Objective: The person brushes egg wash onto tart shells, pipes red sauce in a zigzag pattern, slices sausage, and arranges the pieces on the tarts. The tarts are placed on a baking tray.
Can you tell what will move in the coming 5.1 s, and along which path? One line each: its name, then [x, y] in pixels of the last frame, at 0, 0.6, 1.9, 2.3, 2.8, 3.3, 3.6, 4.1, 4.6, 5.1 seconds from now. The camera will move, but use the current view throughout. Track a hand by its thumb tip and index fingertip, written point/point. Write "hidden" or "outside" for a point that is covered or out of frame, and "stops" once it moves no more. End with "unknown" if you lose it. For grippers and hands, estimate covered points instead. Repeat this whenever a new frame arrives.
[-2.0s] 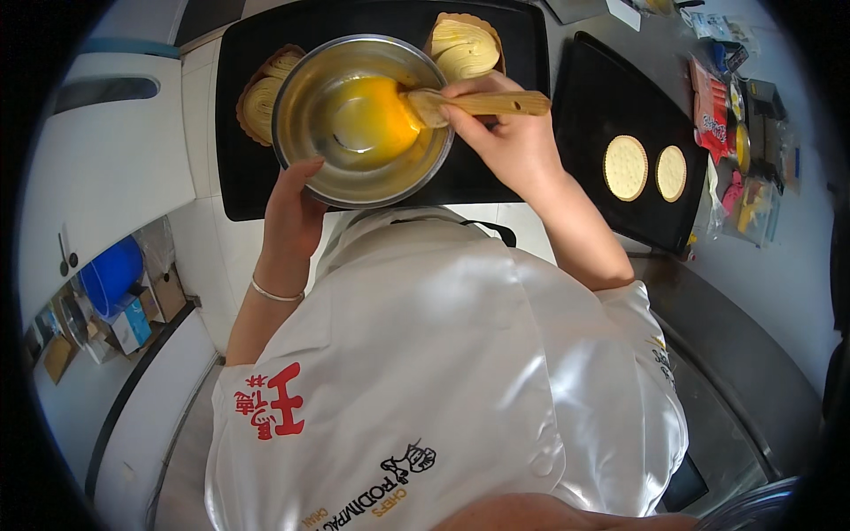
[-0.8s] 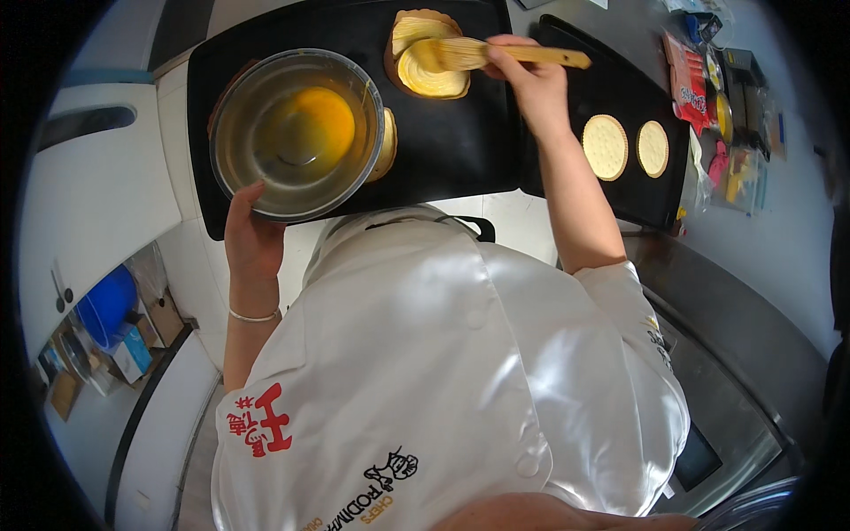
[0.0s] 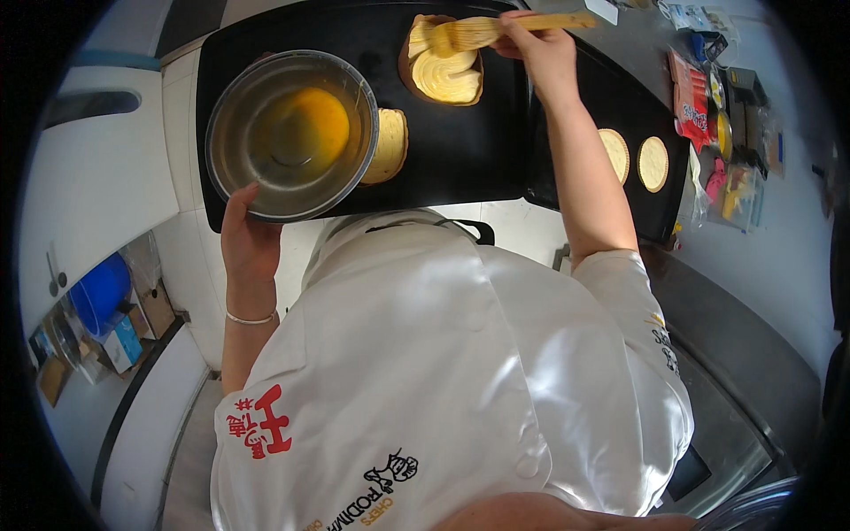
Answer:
steel bowl of egg wash: [292, 135] [287, 136] [285, 134] [299, 138] [316, 164] [446, 204] [500, 195] [549, 179] [543, 159] [550, 154]
wooden pastry brush: [507, 28] [500, 19] [518, 81] [505, 53] [532, 39] [543, 224] [581, 229] [640, 164] [628, 175] [631, 219]
left hand: [248, 186]/[256, 171] [244, 188]/[251, 170] [241, 185]/[247, 169] [254, 191]/[260, 175] [272, 221]/[280, 205] [402, 238]/[401, 200] [457, 222]/[458, 201] [518, 215]/[522, 201] [509, 197]/[513, 180] [518, 186]/[522, 171]
right hand: [508, 20]/[503, 17] [491, 18]/[487, 8] [510, 79]/[505, 71] [500, 54]/[491, 47] [523, 38]/[522, 37] [533, 223]/[538, 215] [605, 226]/[594, 215] [647, 161]/[641, 155] [629, 183]/[626, 173] [634, 226]/[631, 219]

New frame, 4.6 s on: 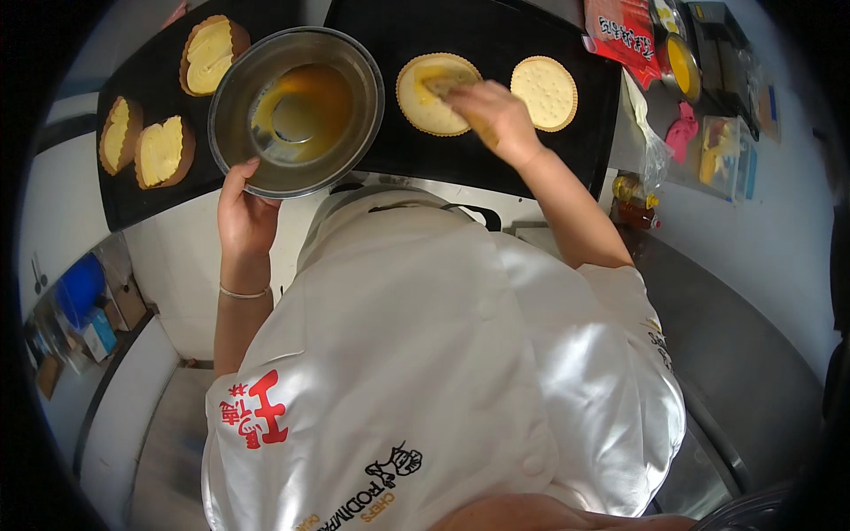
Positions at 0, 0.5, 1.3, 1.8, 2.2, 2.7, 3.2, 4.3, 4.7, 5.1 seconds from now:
steel bowl of egg wash: [296, 113] [292, 105] [378, 108] [435, 110] [436, 98] [419, 85] [417, 86] [421, 84] [472, 63] outside
wooden pastry brush: [462, 104] [475, 164] [487, 122] [548, 127] [580, 98] [561, 147] [579, 152] [598, 116] [589, 92] outside
left hand: [243, 167]/[258, 147] [243, 153]/[257, 135] [317, 136]/[328, 129] [365, 129]/[378, 126] [353, 123]/[362, 119] [329, 115]/[343, 106] [325, 119]/[335, 114] [336, 110]/[351, 104] [403, 66]/[409, 61] outside
right hand: [469, 114]/[455, 101] [488, 174]/[471, 163] [465, 120]/[470, 106] [575, 131]/[564, 127] [593, 97]/[591, 94] [563, 155]/[556, 144] [578, 157]/[577, 145] [606, 115]/[602, 112] [589, 88]/[585, 81] [595, 179]/[605, 169]

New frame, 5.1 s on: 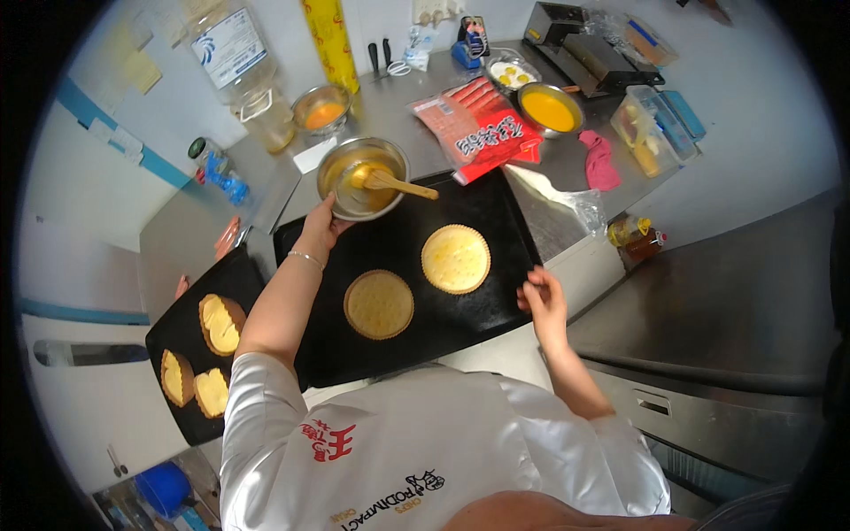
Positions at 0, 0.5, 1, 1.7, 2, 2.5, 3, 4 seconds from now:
steel bowl of egg wash: [363, 179] [365, 154] [359, 159] stops
wooden pastry brush: [393, 183] [387, 144] [376, 152] stops
black baking tray with three swirled pastries: [206, 348] [206, 348] [218, 368] [203, 373] [203, 373] [215, 362] [221, 344] [217, 369]
swirled pastry in brown paper mold: [177, 377] [177, 377] [177, 377] [182, 362] [180, 357] [178, 361] [171, 337] [196, 301]
left hand: [331, 191]/[343, 194] [346, 167]/[344, 172] [185, 433]/[178, 432] [176, 389]/[184, 380] [173, 398]/[171, 394] [173, 393]/[184, 394] [156, 366]/[165, 369] [204, 265]/[220, 271]
right hand: [528, 287]/[534, 270] [527, 346]/[531, 329] [371, 393]/[363, 379] [246, 379]/[256, 369] [284, 402]/[295, 413] [296, 383]/[294, 386] [287, 401]/[283, 403] [224, 436]/[230, 435]

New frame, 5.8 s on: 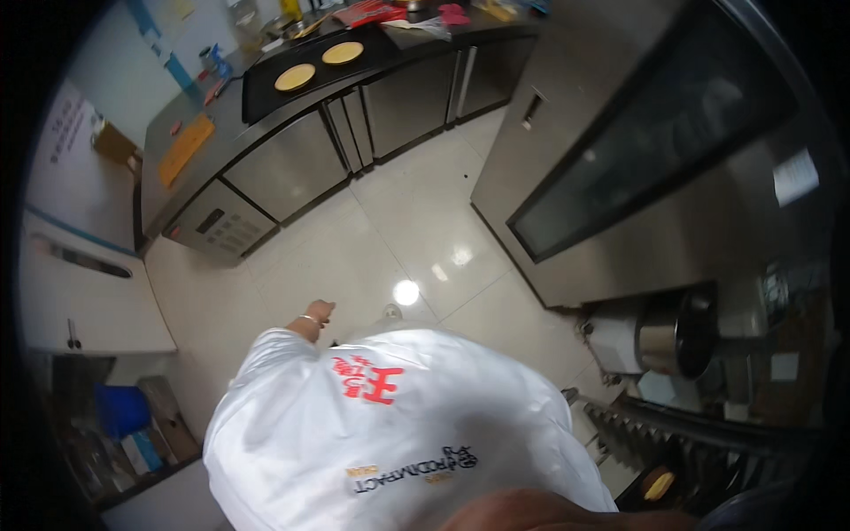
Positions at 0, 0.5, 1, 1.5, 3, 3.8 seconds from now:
black baking tray with two tart shells: [316, 69] [316, 69] [312, 73] [292, 87] [286, 105] [286, 105]
left hand: [336, 306]/[333, 310] [292, 181]/[297, 187] [261, 144]/[267, 148] [243, 166]/[250, 171] [411, 53]/[413, 51] [386, 51]/[383, 53]
right hand: [574, 412]/[556, 407] [512, 212]/[509, 221] [401, 76]/[405, 79] [382, 86]/[383, 79] [497, 21]/[497, 22] [512, 3]/[511, 6]

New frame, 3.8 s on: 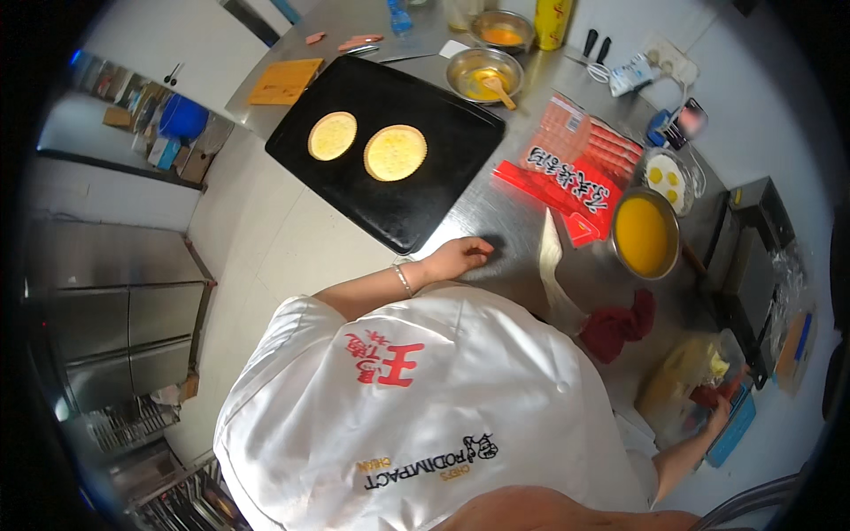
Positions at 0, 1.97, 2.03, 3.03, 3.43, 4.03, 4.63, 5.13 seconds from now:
piping bag of red sauce: [715, 394] [325, 111] [328, 110] [335, 111] [350, 104] [340, 95] stops
left hand: [484, 260]/[490, 252] [313, 167]/[309, 157] [315, 167]/[312, 159] [324, 138]/[322, 128] [307, 144]/[308, 128] [321, 122]/[324, 116] [317, 125]/[318, 117] [315, 124]/[312, 113]
right hand: [720, 395]/[719, 391] [332, 98]/[335, 100] [340, 90]/[340, 94] [351, 92]/[348, 109] [347, 82]/[346, 101] [333, 70]/[337, 91] [353, 65]/[348, 88] [350, 67]/[347, 90]

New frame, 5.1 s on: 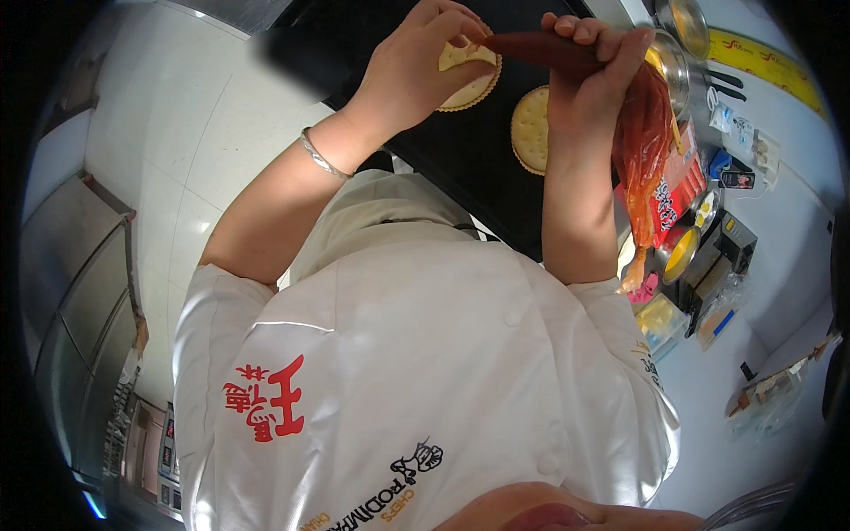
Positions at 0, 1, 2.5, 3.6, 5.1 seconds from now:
piping bag of red sauce: [634, 93] [559, 55] [553, 130] [630, 179] [646, 194]
left hand: [487, 62]/[488, 34] [558, 210]/[574, 186] [591, 271]/[587, 249] [609, 284]/[618, 268] [662, 286]/[667, 278]
right hand: [655, 46]/[607, 58] outside/[514, 19] [565, 91]/[536, 95] [633, 140]/[602, 136] [629, 158]/[625, 148]

